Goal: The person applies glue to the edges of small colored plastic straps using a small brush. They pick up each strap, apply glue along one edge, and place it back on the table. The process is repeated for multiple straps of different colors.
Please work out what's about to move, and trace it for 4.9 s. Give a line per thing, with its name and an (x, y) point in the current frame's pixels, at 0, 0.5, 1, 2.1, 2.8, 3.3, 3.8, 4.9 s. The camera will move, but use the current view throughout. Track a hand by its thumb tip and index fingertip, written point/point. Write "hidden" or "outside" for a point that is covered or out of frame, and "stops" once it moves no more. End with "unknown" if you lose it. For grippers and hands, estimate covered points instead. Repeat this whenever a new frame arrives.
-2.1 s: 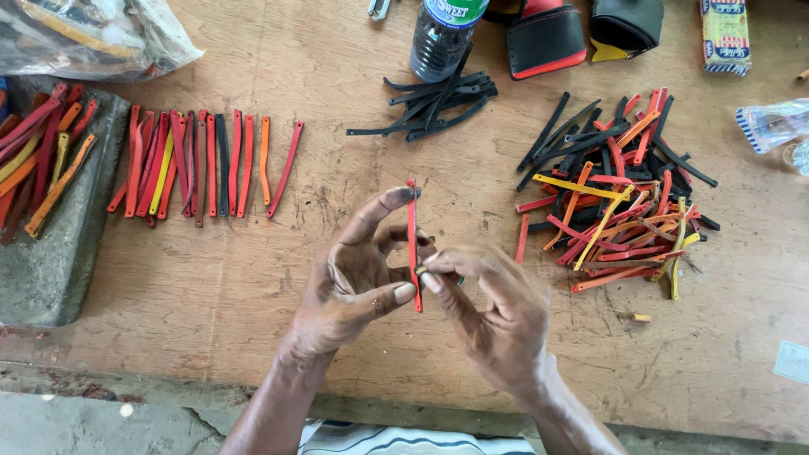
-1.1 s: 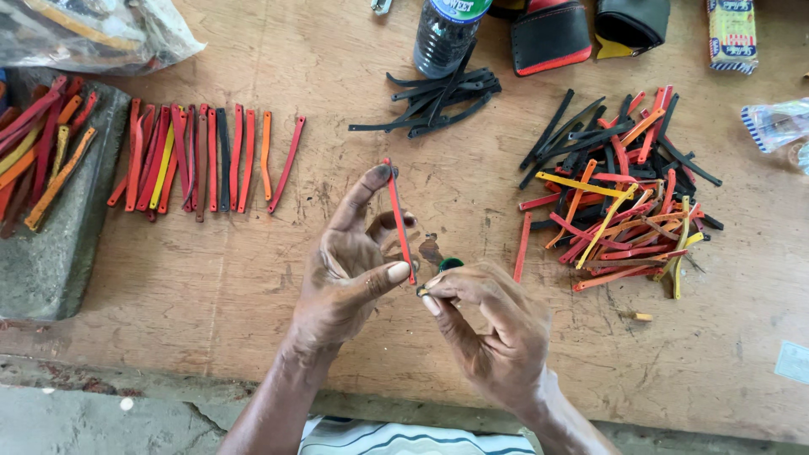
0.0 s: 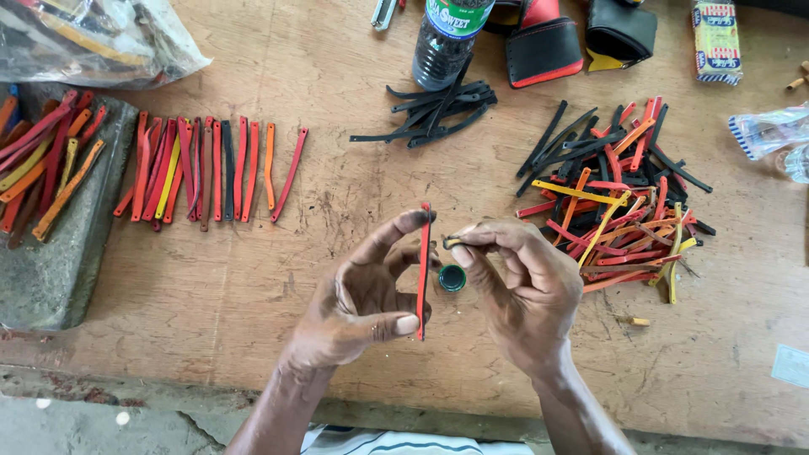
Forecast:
red strap: (423, 272) (428, 275) (355, 202) (305, 164) (308, 172) (310, 179) stops
orange-red strap: (520, 252) (520, 252) (520, 252) (520, 252) (520, 252) (520, 252) (514, 300) (499, 291)
small glue applicator: (453, 241) (444, 229) (448, 284) (451, 285) (453, 290) (491, 333) (514, 344) (502, 284)
crimson strap: (292, 174) (292, 174) (292, 174) (290, 144) (296, 164) (302, 180) stops
left hand: (416, 325)/(420, 218) (421, 328)/(425, 224) (344, 249)/(359, 168) (310, 177)/(315, 149) (316, 178)/(318, 140) (485, 240)/(475, 241) (522, 234)/(533, 219) (486, 294)/(487, 287)
right hand: (464, 255)/(474, 240) (452, 240)/(461, 226) (456, 295)/(465, 282) (458, 301)/(465, 282) (461, 301)/(465, 285) (497, 340)/(511, 334) (519, 349)/(537, 344) (510, 292)/(520, 276)

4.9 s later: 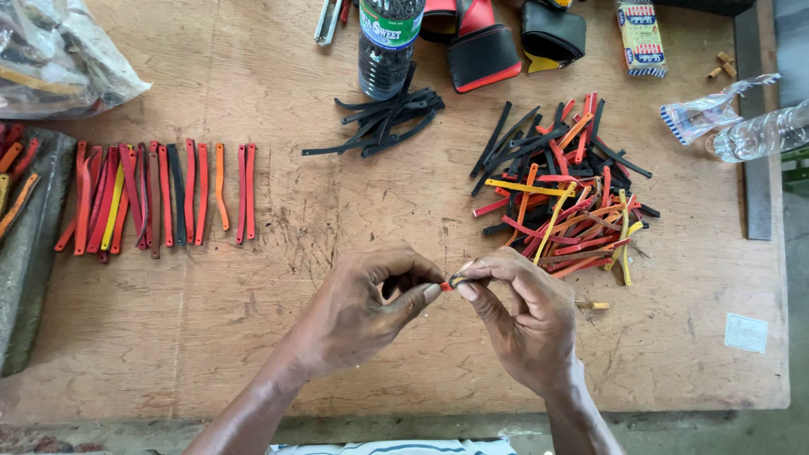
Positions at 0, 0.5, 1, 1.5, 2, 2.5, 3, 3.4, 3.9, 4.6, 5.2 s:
orange-red strap: (444, 287) (432, 285) (416, 278) (362, 296) (381, 315) (393, 317) (390, 318) (391, 314) stops
small glue applicator: (456, 281) (452, 284) (441, 276) (420, 280) (430, 272) (421, 257) (423, 253) (418, 259) (418, 255) (418, 251) (411, 264)
left hand: (439, 292)/(440, 284) (428, 292)/(430, 285) (416, 290)/(422, 284) (369, 287)/(376, 269) (380, 308)/(385, 273) (390, 311)/(395, 276) (390, 311)/(395, 276) (391, 305)/(388, 274) (392, 303)/(397, 273) (390, 304)/(395, 270) (390, 305)/(393, 267)
right hand: (465, 287)/(473, 271) (459, 291)/(470, 277) (445, 285)/(454, 273) (426, 290)/(424, 271) (436, 279)/(447, 268) (429, 267)/(435, 248) (434, 266)/(440, 249) (428, 271)/(434, 256) (429, 267)/(436, 251) (428, 259)/(435, 249) (414, 274)/(424, 259)

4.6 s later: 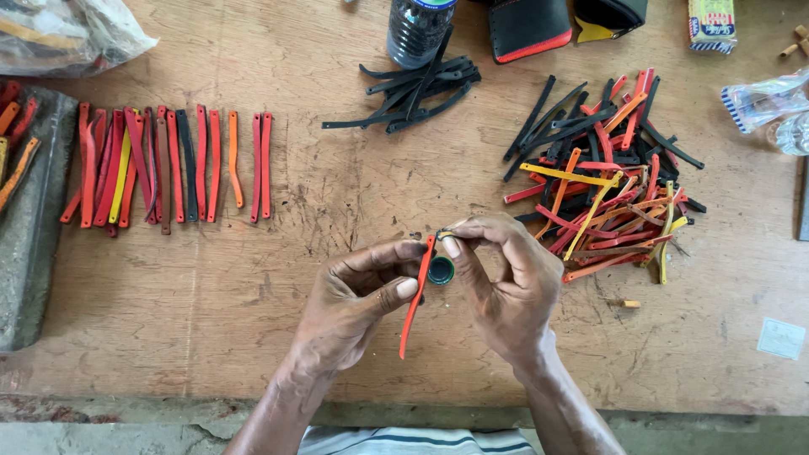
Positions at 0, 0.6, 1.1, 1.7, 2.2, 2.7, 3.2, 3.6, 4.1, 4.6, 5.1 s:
orange-red strap: (416, 297) (415, 295) (415, 295) (409, 288) (408, 289) (411, 292) (402, 273) (406, 275) (399, 262) (397, 257) (396, 255)
small glue applicator: (444, 234) (435, 248) (440, 232) (433, 258) (420, 274) (432, 231) (409, 291) (417, 257) (408, 297) (409, 294) (409, 312)
left hand: (409, 287)/(415, 250) (408, 287)/(413, 246) (406, 290)/(412, 246) (404, 285)/(410, 237) (401, 285)/(406, 234) (403, 296)/(409, 238) (397, 287)/(399, 221) (396, 293)/(398, 220) (398, 292)/(391, 209) (396, 298)/(389, 204) (394, 303)/(382, 201)
right hand: (454, 243)/(463, 232) (438, 258)/(451, 244) (447, 242)/(458, 229) (436, 266)/(447, 255) (423, 284)/(432, 271) (438, 237)/(448, 224) (410, 302)/(419, 291) (424, 271)/(433, 257) (412, 306)/(420, 291) (412, 302)/(422, 292) (412, 318)/(419, 311)

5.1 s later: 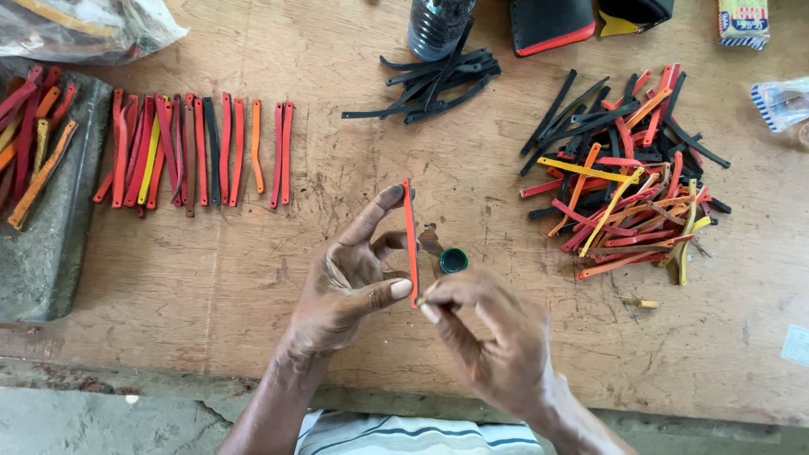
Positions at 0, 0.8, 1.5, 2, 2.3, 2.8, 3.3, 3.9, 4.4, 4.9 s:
orange-red strap: (411, 244) (407, 236) (421, 263) (388, 225) (369, 220) (349, 223) (369, 253) (389, 291) (412, 285) (414, 282)
small glue applicator: (422, 301) (417, 311) (428, 257) (419, 286) (434, 271) (478, 261) (461, 269) (431, 276) (436, 273) (441, 268)
left hand: (408, 291)/(398, 191) (404, 288)/(395, 188) (412, 310)/(408, 205) (393, 269)/(361, 182) (389, 256)/(342, 185) (322, 258)/(333, 201) (359, 246)/(367, 247) (414, 298)/(410, 288) (410, 292)/(406, 285) (409, 291)/(409, 286)
right hand: (426, 307)/(433, 299) (424, 318)/(433, 307) (433, 265)/(441, 250) (426, 296)/(438, 279) (437, 281)/(447, 271) (486, 271)/(497, 258) (468, 276)/(476, 261) (444, 288)/(445, 267) (443, 282)/(451, 269) (453, 275)/(462, 261)

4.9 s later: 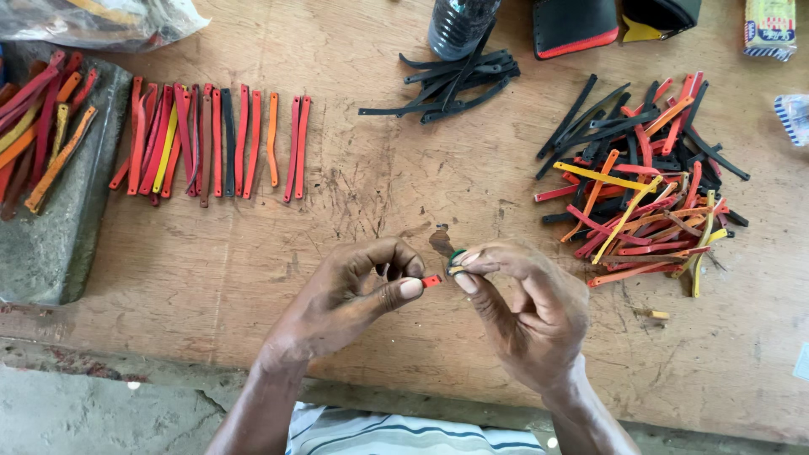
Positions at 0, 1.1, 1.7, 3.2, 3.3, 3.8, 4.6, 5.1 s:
orange-red strap: (426, 282) (405, 260) (420, 290) (429, 292) (428, 291) (429, 289) (432, 288) (433, 296)
small glue applicator: (454, 269) (469, 265) (465, 237) (458, 227) (452, 233) (460, 243) (461, 227) (465, 222)
left hand: (421, 291)/(420, 285) (405, 266)/(396, 250) (413, 279)/(417, 244) (423, 279)/(429, 242) (423, 279)/(428, 240) (423, 277)/(428, 235) (427, 278)/(432, 236) (429, 285)/(433, 244)
right hand: (466, 277)/(476, 263) (474, 270)/(476, 250) (475, 249)/(486, 235) (466, 242)/(478, 225) (459, 247)/(471, 233) (468, 254)/(479, 242) (468, 240)/(481, 228) (473, 233)/(486, 222)

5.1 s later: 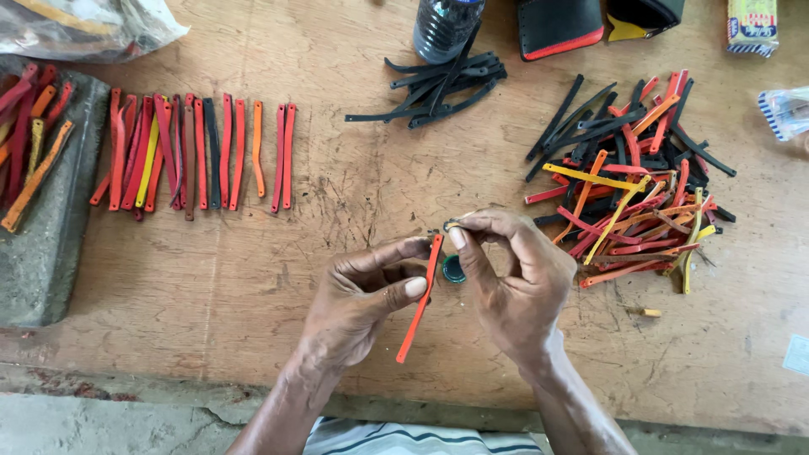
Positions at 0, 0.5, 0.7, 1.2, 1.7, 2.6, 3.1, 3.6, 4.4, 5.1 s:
orange-red strap: (422, 300) (415, 292) (412, 289) (412, 282) (410, 272) (413, 266) (411, 255) (409, 249) (407, 246) (398, 241)
small glue applicator: (451, 225) (441, 233) (430, 250) (437, 253) (420, 282) (430, 282) (428, 300) (430, 305) (432, 300) (424, 305)
left hand: (418, 289)/(421, 247) (409, 278)/(415, 237) (406, 275)/(411, 234) (404, 276)/(407, 239) (406, 281)/(404, 227) (408, 294)/(406, 219) (406, 300)/(399, 211) (405, 301)/(396, 202) (408, 297)/(397, 196) (402, 289)/(386, 191)
right hand: (460, 236)/(473, 224) (446, 244)/(457, 229) (437, 262)/(446, 245) (451, 267)/(458, 248) (424, 294)/(432, 282) (434, 295)/(443, 282) (432, 310)/(438, 297) (434, 314)/(441, 302) (437, 309)/(447, 299) (431, 317)/(443, 306)

